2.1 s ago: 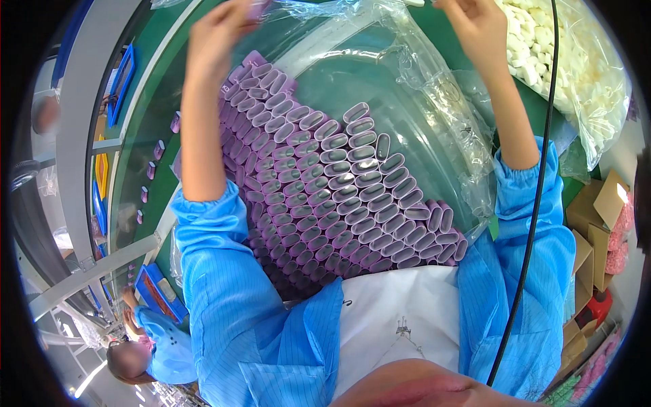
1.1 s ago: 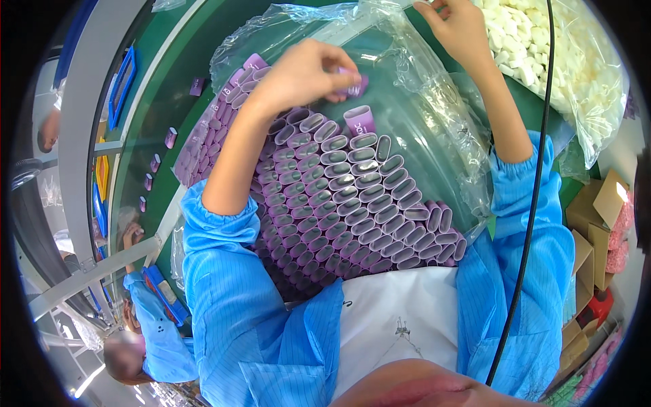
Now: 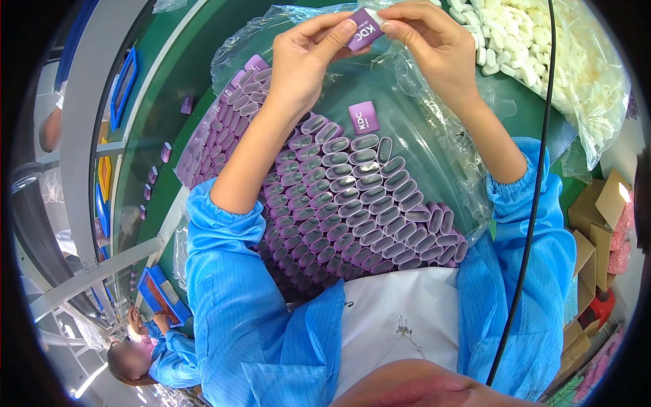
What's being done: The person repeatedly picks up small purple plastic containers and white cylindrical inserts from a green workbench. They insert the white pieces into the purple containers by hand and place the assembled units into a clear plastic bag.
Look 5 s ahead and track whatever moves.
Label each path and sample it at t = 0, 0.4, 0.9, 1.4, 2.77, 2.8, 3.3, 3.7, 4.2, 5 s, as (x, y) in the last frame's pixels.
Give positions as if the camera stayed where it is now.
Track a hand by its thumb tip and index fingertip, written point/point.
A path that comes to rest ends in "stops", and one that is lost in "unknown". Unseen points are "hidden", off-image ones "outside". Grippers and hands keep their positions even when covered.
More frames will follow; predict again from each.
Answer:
purple plastic shell: (363, 30) (366, 31) (350, 16) (306, 2) (273, 22) stops
purple plastic shell: (363, 117) (363, 117) (363, 117) (363, 117) (354, 46) (355, 45) (351, 44) (216, 57) (210, 67) (197, 95)
white plastic insert: (374, 16) (376, 20) (363, 8) hidden hidden hidden hidden hidden hidden hidden
left hand: (352, 27)/(357, 15) (348, 25)/(364, 19) (329, 11)/(336, 6) outside (359, 57)/(357, 38) (358, 56)/(356, 37) (343, 45)/(345, 30) (213, 59)/(213, 52) (218, 60)/(207, 59) (290, 76)/(278, 68)
right hand: (386, 28)/(384, 18) (389, 30)/(384, 23) (400, 14)/(401, 3) (430, 3)/outside (374, 43)/(369, 35) (377, 41)/(371, 32) (383, 42)/(373, 29) (455, 13)/(455, 4) (454, 20)/(442, 4) (403, 31)/(405, 21)

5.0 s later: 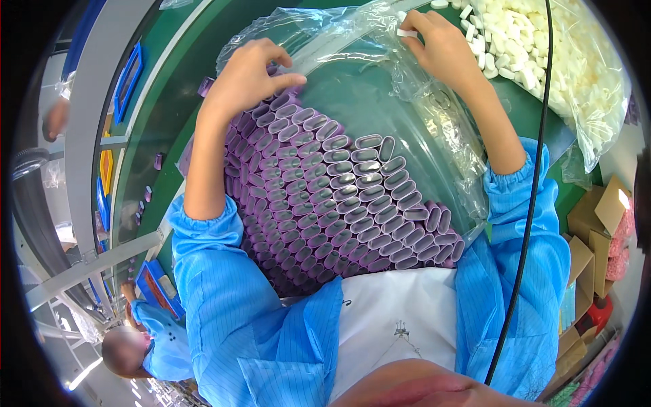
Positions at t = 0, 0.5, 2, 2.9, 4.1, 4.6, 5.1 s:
purple plastic shell: (206, 88) (206, 88) (206, 88) (206, 88) (170, 142) (157, 169) (157, 169)
purple plastic shell: hidden (339, 49) (354, 47) (233, 19) (217, 72) stops
white plastic insert: (407, 33) (390, 23) (358, 33) hidden hidden hidden hidden
left hand: (293, 75)/(282, 66) (332, 50)/(327, 45) (344, 49)/(348, 36) (232, 18)/(231, 17) (169, 126)/(163, 119) (273, 52)/(261, 47) (237, 69)/(227, 62)
right hand: (405, 34)/(407, 24) (391, 36)/(395, 27) (378, 53)/(369, 37) (410, 17)/outside (391, 36)/(388, 31) (439, 12)/(438, 7) (350, 27)/outside

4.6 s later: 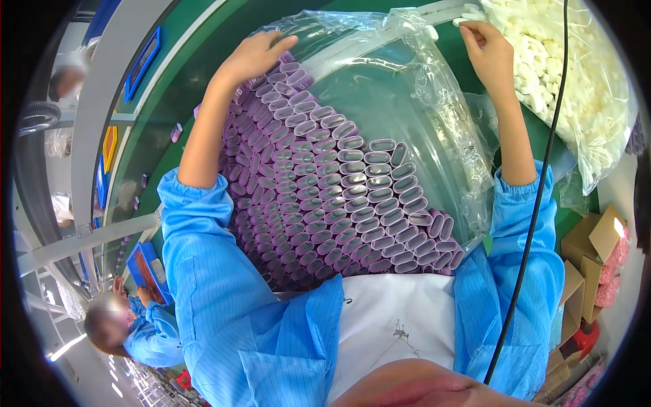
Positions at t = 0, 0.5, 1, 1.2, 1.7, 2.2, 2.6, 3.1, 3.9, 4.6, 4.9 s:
clear plastic bag of purple shells: (346, 165) (346, 165) (328, 187) (327, 179) (343, 181) (361, 192) (352, 196) (340, 219) (369, 164) (372, 153) (372, 153)
left hand: (297, 47)/(285, 42) (258, 60)/(248, 51) (250, 75)/(255, 69) (260, 76)/(263, 72) (277, 53)/(274, 32) (377, 206)/(394, 173) (296, 291)/(287, 235) (328, 285)/(320, 268) (412, 132)/(430, 115) (432, 74)/(433, 52) (433, 76)/(435, 58)
right hand: (461, 30)/(460, 26) (376, 34)/(385, 6) (398, 22)/(399, 20) (398, 19)/(402, 18) (392, 7)/outside (599, 158)/(591, 145) (463, 253)/(460, 242) (472, 235)/(508, 213) (510, 200)/(520, 186) (492, 90)/(501, 91) (499, 97)/(508, 92)

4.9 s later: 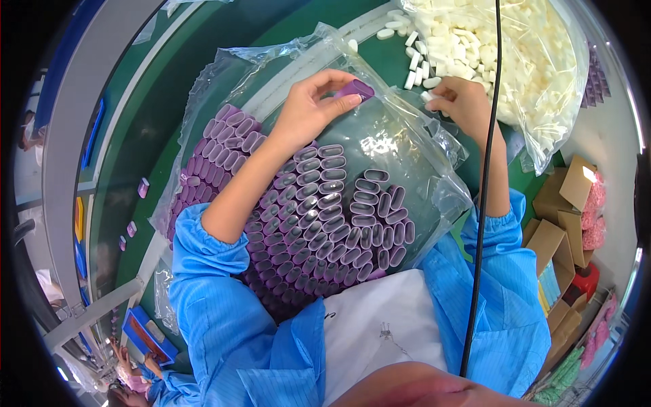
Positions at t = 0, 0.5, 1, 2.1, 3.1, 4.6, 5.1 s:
purple plastic shell: (355, 92) (348, 88) (346, 90) (271, 39) (166, 156) stops
purple plastic shell: (331, 151) (331, 151) (331, 151) (331, 151) (337, 145) (282, 26) hidden
white plastic insert: (428, 98) (361, 86) (352, 85) (274, 30) hidden hidden hidden
left hand: (357, 103)/(357, 82) (356, 103)/(355, 81) (349, 101)/(351, 80) (267, 43)/(267, 29) (331, 150)/(339, 133) (272, 28)/(267, 19) (293, 67)/(290, 51)
right hand: (431, 100)/(440, 93) (373, 87)/(367, 79) (363, 90)/(358, 80) (396, 32)/(394, 24) (371, 42)/(371, 35) (382, 35)/(379, 27) (355, 49)/(357, 47)

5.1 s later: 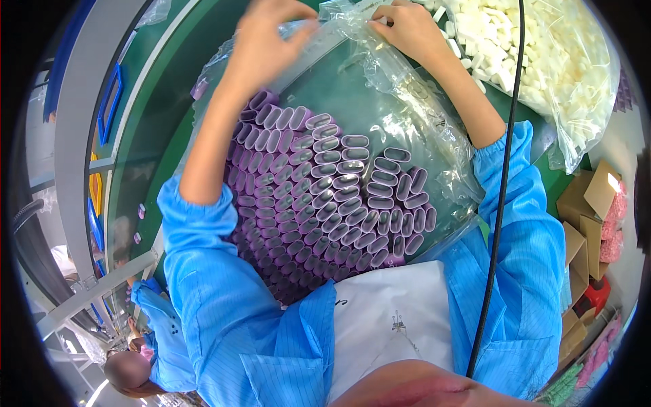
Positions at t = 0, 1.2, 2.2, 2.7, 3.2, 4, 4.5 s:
purple plastic shell: (355, 141) (346, 44) outside (257, 14) (236, 43) stops
purple plastic shell: (355, 154) (355, 154) (355, 154) (355, 154) (339, 45) (346, 49) (347, 46)
white plastic insert: hidden (401, 4) (401, 4) (381, 19) (357, 38) (352, 40) (351, 34)
left hand: (311, 37)/(308, 21) (330, 50)/(332, 36) (260, 1)/outside (309, 34)/(308, 21) (346, 60)/(350, 41) (349, 57)/(351, 40) (348, 53)/(353, 33)
right hand: (379, 22)/(382, 19) (370, 40)/(368, 33) (403, 1)/outside (400, 8)/(408, 4) (368, 42)/(363, 34) (372, 46)/(365, 38) (367, 49)/(354, 36)

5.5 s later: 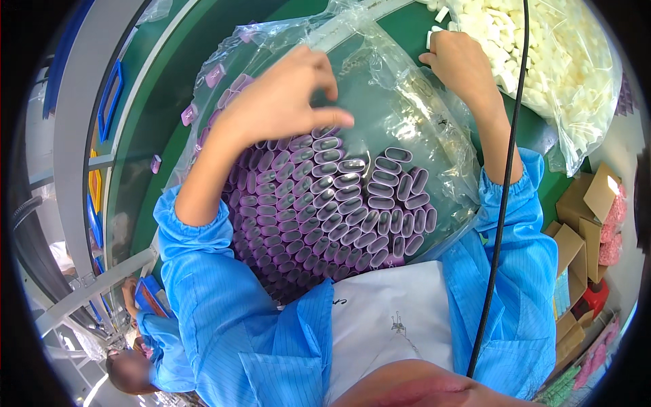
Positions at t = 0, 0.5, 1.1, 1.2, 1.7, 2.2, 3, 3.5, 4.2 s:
purple plastic shell: hidden (348, 55) (344, 51) (348, 53) (349, 51) (342, 50) (264, 21) stops
purple plastic shell: hidden (309, 125) (309, 125) (309, 125) (309, 125) (309, 125) (309, 125) (321, 98) (342, 57)
white plastic insert: (431, 40) (405, 49) (362, 46) (364, 43) (363, 43) (350, 37) hidden hidden hidden
white plastic insert: hidden hidden hidden hidden hidden hidden (413, 40) (379, 29) (362, 50)
left hand: (338, 111)/(324, 93) (337, 46)/(347, 45) (348, 58)/(347, 39) (350, 60)/(348, 40) (347, 55)/(346, 36) (343, 52)/(340, 34) (311, 70)/(298, 60) (319, 127)/(311, 116) (344, 61)/(346, 40)
right hand: (431, 57)/(441, 56) (395, 34)/(397, 25) (375, 51)/(369, 36) (373, 53)/(367, 39) (383, 41)/(378, 29) (371, 54)/(368, 46) (419, 42)/(426, 39) (388, 37)/(390, 26) (368, 58)/(367, 48)

